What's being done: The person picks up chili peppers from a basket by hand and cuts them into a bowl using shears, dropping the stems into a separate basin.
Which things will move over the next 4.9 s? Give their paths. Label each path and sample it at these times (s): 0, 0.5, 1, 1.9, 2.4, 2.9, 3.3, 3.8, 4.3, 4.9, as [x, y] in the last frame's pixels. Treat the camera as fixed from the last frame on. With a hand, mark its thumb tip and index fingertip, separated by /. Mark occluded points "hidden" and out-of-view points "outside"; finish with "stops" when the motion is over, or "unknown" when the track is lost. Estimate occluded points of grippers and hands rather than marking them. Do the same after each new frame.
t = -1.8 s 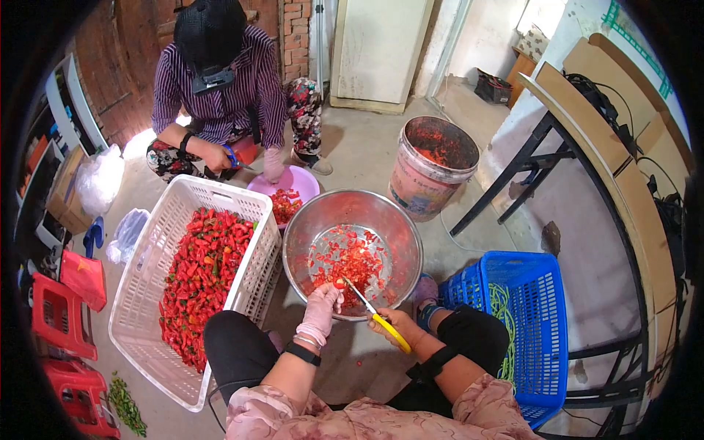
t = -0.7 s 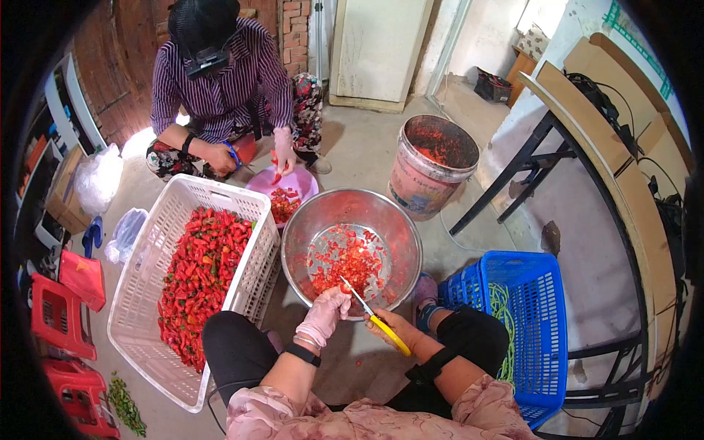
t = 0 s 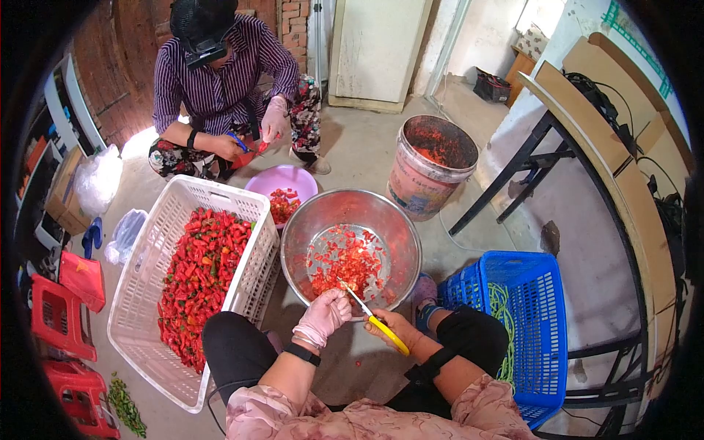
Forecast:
yellow-handled shears: [373, 318] [374, 317] [374, 318] [387, 301] [375, 307] [349, 309] [342, 311] [327, 308] [341, 313] [341, 311]
handful of chili stem ends: [342, 287] [340, 286] [340, 286] [323, 303] [149, 290] hidden hidden hidden hidden hidden
left hand: [338, 289]/[339, 298] [335, 288]/[335, 298] [333, 287]/[331, 298] [331, 306]/[320, 305] [159, 289]/[164, 291] [182, 329]/[179, 331] [190, 299]/[183, 292] [184, 283]/[179, 282] [190, 270]/[188, 273] [191, 260]/[185, 256]
right hand: [365, 328]/[364, 320] [367, 327]/[366, 319] [365, 329]/[364, 322] [375, 305]/[379, 305] [364, 310]/[366, 304] [342, 320]/[346, 317] [341, 301]/[339, 316] [329, 299]/[329, 315] [343, 303]/[339, 317] [343, 303]/[341, 309]

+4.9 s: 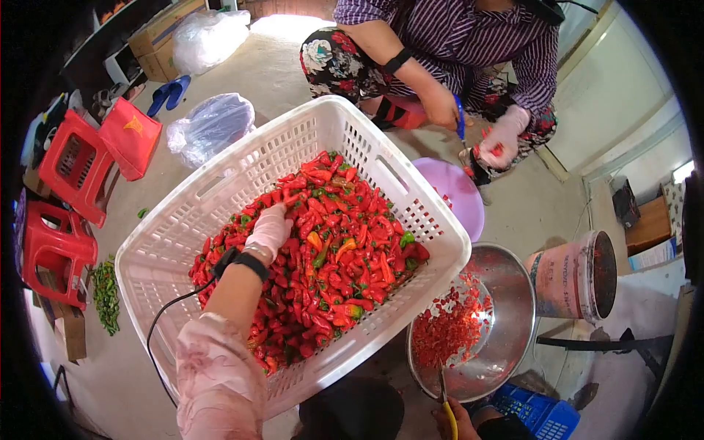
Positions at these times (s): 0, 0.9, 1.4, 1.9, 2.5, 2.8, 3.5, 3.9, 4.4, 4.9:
handful of red chili peppers: hidden [327, 286] [363, 274] [294, 296] [329, 294] [347, 288] [319, 317] [338, 327] [309, 288] [305, 287]
left hand: [290, 221]/[283, 207] [341, 291]/[331, 280] [358, 282]/[365, 274] [311, 291]/[313, 293] [339, 306]/[344, 290] [355, 306]/[347, 290] [323, 326]/[330, 312] [330, 338]/[342, 326] [324, 296]/[321, 290] [313, 281]/[315, 268]
right hand: [455, 399]/[444, 399] [430, 423]/[434, 410] stops

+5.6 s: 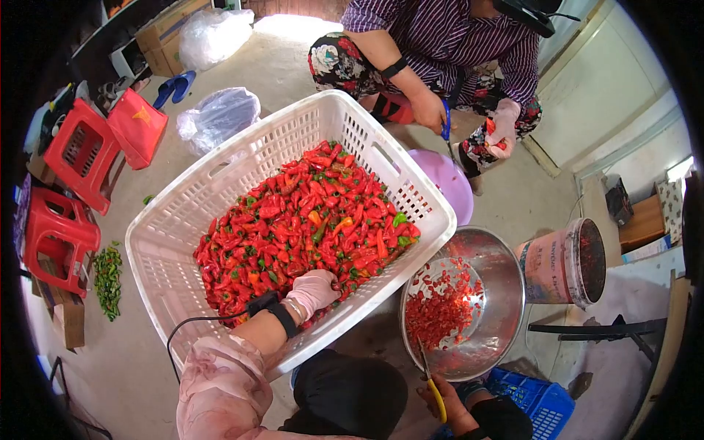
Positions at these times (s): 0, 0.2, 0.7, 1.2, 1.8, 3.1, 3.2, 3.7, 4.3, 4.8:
yellow-handled shears: [430, 381] [430, 381] [431, 380] [432, 380] [432, 382] [456, 378] [465, 387] [493, 417] [498, 419] [483, 415]
handful of red chili peppers: [332, 286] [330, 292] [319, 281] [317, 274] [335, 266] [381, 290] [424, 320] [503, 382] [489, 400] [474, 398]
left hand: [341, 296]/[330, 281] [337, 304]/[327, 292] [326, 277]/[331, 281] [316, 274]/[333, 262] [348, 268]/[343, 260] [387, 295]/[391, 283] [433, 333]/[432, 310] [506, 392]/[509, 371] [494, 393]/[487, 393] [487, 391]/[480, 387]
right hand: [419, 390]/[422, 378] [419, 390]/[422, 379] [420, 389]/[424, 380] [421, 390]/[424, 381] [422, 390]/[424, 379] [445, 392]/[447, 374] [455, 401]/[458, 379] [487, 423]/[484, 407] [491, 426]/[487, 414] [472, 423]/[475, 409]

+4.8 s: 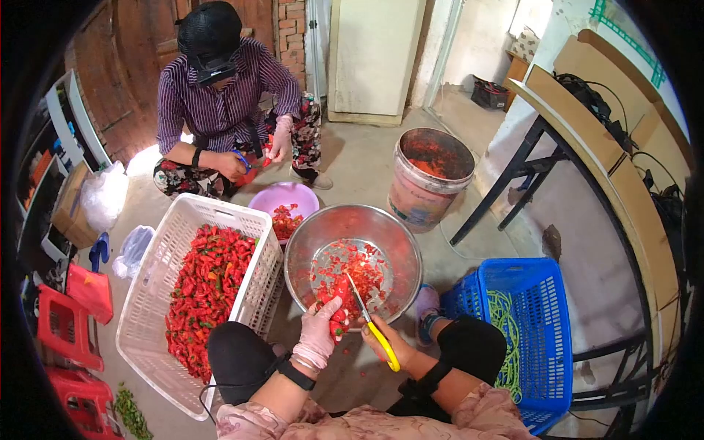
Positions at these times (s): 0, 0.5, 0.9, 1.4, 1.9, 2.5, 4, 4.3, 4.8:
right hand: [361, 334]/[359, 323] [363, 325]/[363, 322] [362, 332]/[365, 321] [370, 336]/[377, 317] stops

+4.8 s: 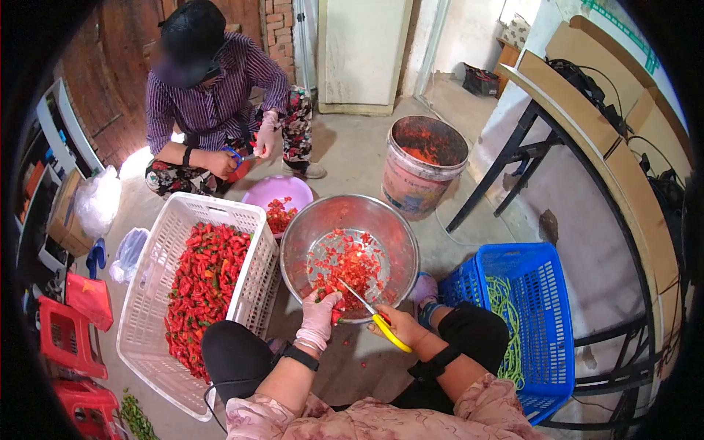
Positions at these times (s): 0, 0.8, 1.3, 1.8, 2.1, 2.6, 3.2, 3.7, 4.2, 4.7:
yellow-handled shears: [375, 316] [374, 318] [375, 317] [385, 303] [388, 304] [376, 320] stops
handful of red chili peppers: [334, 307] [336, 307] [337, 309] [334, 315] [330, 327] [335, 319] [337, 313] stops
left hand: [339, 294]/[337, 292] [340, 296]/[336, 293] [338, 292]/[338, 294] [340, 300]/[338, 300] [334, 332]/[328, 325] [345, 306]/[341, 304] [342, 298]/[339, 294] stops
right hand: [369, 329]/[374, 310] [368, 331]/[374, 309] [370, 330]/[365, 317] [376, 313]/[379, 312] [379, 309]/[382, 313] [369, 332]/[368, 317] stops

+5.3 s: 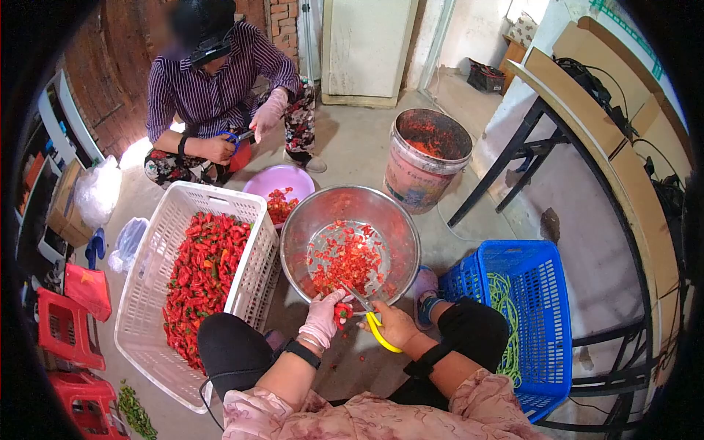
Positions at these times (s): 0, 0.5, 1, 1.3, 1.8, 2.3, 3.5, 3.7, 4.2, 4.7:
handful of red chili peppers: [341, 310] [340, 309] [336, 305] [339, 307] [338, 306] [333, 299] stops
left hand: [341, 290]/[340, 291] [339, 291]/[339, 290] [338, 289]/[337, 288] [341, 291]/[339, 288] [343, 289]/[338, 287] [333, 283]/[333, 282] [330, 277]/[337, 281] [329, 275]/[336, 279] [332, 279]/[335, 281] [333, 280]/[333, 282]
right hand: [362, 325]/[375, 306] [367, 323]/[377, 301] [368, 323]/[375, 304] [366, 325]/[376, 302] [362, 326]/[372, 314] [367, 321]/[369, 309] [364, 320]/[361, 317] [363, 319]/[361, 318] [362, 323]/[372, 306] [365, 322]/[372, 305]

